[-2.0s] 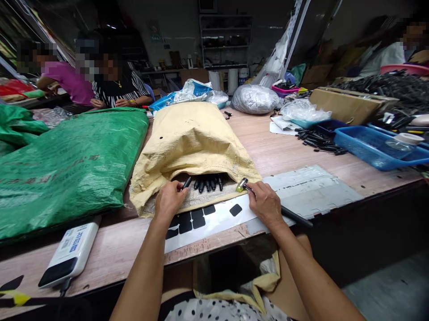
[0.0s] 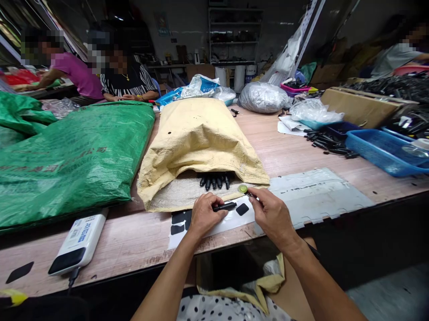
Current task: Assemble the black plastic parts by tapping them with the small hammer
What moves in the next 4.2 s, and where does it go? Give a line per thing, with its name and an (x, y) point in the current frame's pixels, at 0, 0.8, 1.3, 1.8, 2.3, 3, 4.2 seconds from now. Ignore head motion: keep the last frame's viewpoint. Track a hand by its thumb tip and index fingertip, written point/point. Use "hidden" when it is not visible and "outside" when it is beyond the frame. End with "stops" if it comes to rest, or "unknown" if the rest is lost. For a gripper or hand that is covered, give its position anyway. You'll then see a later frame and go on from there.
small hammer with yellow tip: (250, 194) (257, 186) (256, 186) (256, 186) (256, 186) (256, 186) (242, 197)
black plastic part: (225, 206) (224, 206) (247, 278) hidden hidden hidden hidden
black plastic part: (202, 181) (202, 181) (202, 181) (202, 181) (202, 180) (227, 203) (227, 205)
left hand: (224, 211)/(223, 207) (224, 211)/(222, 206) (247, 292)/(247, 280) unknown
right hand: (253, 198)/(246, 189) (258, 189)/(255, 183) (258, 189)/(254, 183) (258, 189)/(254, 183) (258, 189)/(255, 184) (258, 189)/(255, 183) (246, 201)/(237, 195)

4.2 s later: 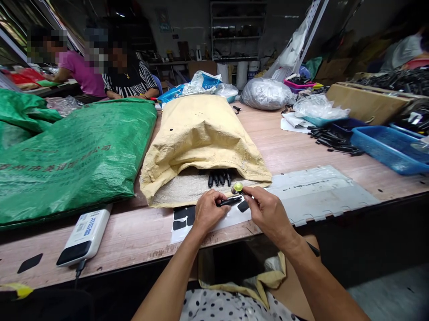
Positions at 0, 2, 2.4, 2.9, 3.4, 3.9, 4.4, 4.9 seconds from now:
small hammer with yellow tip: (243, 193) (256, 184) (256, 184) (255, 184) (255, 184) (254, 184) (238, 203) (242, 200)
black plastic part: (210, 180) (210, 180) (210, 180) (209, 180) (220, 197) (226, 204) (222, 205) (226, 204)
right hand: (247, 198)/(238, 192) (257, 187)/(254, 182) (258, 187)/(254, 182) (258, 188)/(254, 182) (258, 188)/(254, 182) (259, 188)/(254, 182) (243, 206)/(235, 199) (245, 206)/(236, 197)

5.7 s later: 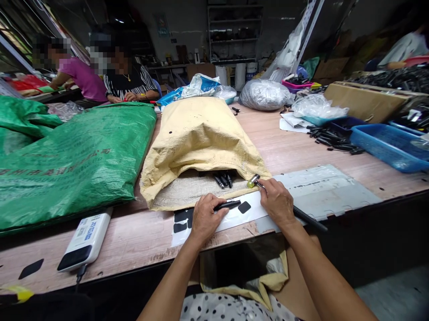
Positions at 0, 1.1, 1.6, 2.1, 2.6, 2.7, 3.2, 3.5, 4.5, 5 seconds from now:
small hammer with yellow tip: (259, 185) (260, 185) (259, 184) (259, 184) (260, 184) (260, 184) (240, 203) (237, 204) (261, 187) (261, 187)
black plastic part: (219, 182) (219, 182) (219, 180) (220, 187) (228, 206) (227, 204) (224, 204) (223, 204) (228, 203) (232, 208)
right hand: (262, 187)/(258, 181) (262, 188)/(258, 182) (262, 188)/(258, 182) (262, 188)/(258, 182) (262, 188)/(258, 182) (264, 188)/(258, 181) (244, 207)/(235, 199) (241, 209)/(232, 199) (264, 190)/(258, 183) (263, 191)/(259, 184)

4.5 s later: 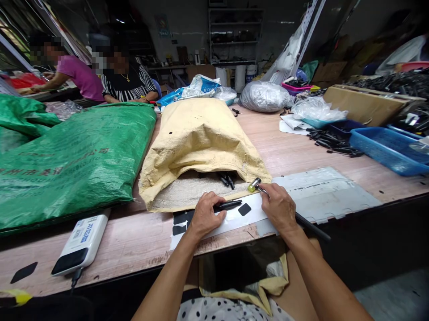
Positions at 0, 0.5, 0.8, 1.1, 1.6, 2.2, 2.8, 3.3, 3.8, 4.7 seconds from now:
small hammer with yellow tip: (261, 189) (261, 189) (262, 189) (261, 189) (262, 189) (262, 189) (253, 196) (244, 203) (247, 202) (250, 197)
black plastic part: (228, 205) (232, 210) (263, 286) hidden hidden hidden hidden hidden hidden hidden
black plastic part: hidden hidden hidden hidden (200, 173) (230, 205) stops
left hand: (222, 212)/(227, 204) (234, 215)/(234, 214) (256, 278)/(252, 284) (243, 276)/(241, 265) (206, 175)/(202, 174) (228, 209)/(228, 205) stops
right hand: (265, 192)/(259, 185) (264, 193)/(259, 185) (264, 193)/(259, 186) (264, 192)/(259, 185) (263, 192)/(259, 185) (264, 192)/(259, 185) (257, 200)/(249, 190) (246, 208)/(237, 197) (250, 208)/(241, 197) (252, 200)/(245, 191)

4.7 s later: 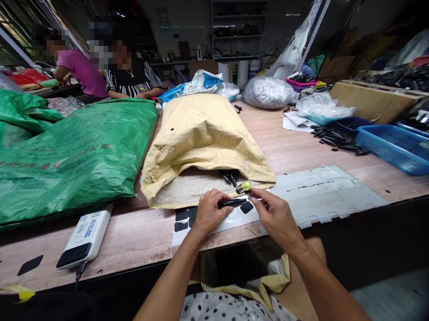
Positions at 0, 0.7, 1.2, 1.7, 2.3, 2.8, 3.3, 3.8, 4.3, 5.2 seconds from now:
small hammer with yellow tip: (253, 195) (240, 207) (261, 193) (279, 199) (279, 199) (279, 199) (279, 199) (279, 199) (277, 196) (269, 199)
black plastic part: (232, 202) (226, 205) (232, 203) (231, 204) (230, 203) (233, 205) (248, 218) hidden hidden hidden
black plastic part: hidden hidden hidden hidden hidden hidden hidden hidden (225, 179) (233, 200)
left hand: (230, 208)/(232, 201) (228, 208)/(231, 204) (227, 209)/(232, 203) (231, 209)/(234, 203) (232, 209)/(233, 201) (232, 208)/(232, 206) (220, 215)/(232, 200) (223, 210)/(231, 203) (231, 181)/(224, 182) (231, 206)/(231, 201)
right hand: (255, 198)/(249, 189) (247, 210)/(235, 200) (266, 197)/(258, 187) (239, 206)/(234, 199) (238, 205)/(234, 199) (239, 209)/(234, 199) (248, 226)/(245, 223) (248, 270)/(239, 266) (278, 203)/(274, 198) (274, 209)/(268, 204)

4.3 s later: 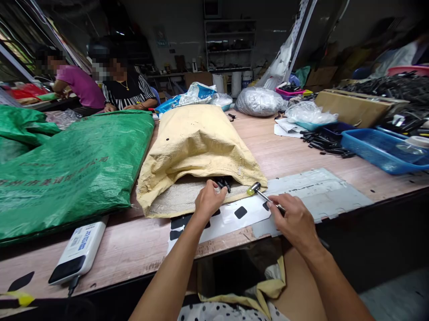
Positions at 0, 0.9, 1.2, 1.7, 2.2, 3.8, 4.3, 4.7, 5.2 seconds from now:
small hammer with yellow tip: (267, 200) (259, 203) (239, 214) (240, 209) (255, 204) (272, 191) stops
black plastic part: (219, 185) (227, 206) (225, 211) (225, 209) (228, 211) hidden hidden hidden hidden
black plastic part: hidden (205, 187) (205, 187) (205, 187) (205, 187) (205, 187) (208, 187) (231, 205) (226, 209)
left hand: (225, 188)/(218, 189) (224, 212)/(225, 207) (227, 214)/(225, 211) (226, 215)/(224, 211) (222, 217)/(225, 209) unknown
right hand: (269, 207)/(265, 202) (265, 213)/(259, 208) (249, 223)/(240, 210) (252, 221)/(240, 205) (263, 211)/(257, 198) (274, 196)/(274, 189) (275, 196)/(273, 189) (275, 196)/(273, 189) (273, 197)/(268, 188)

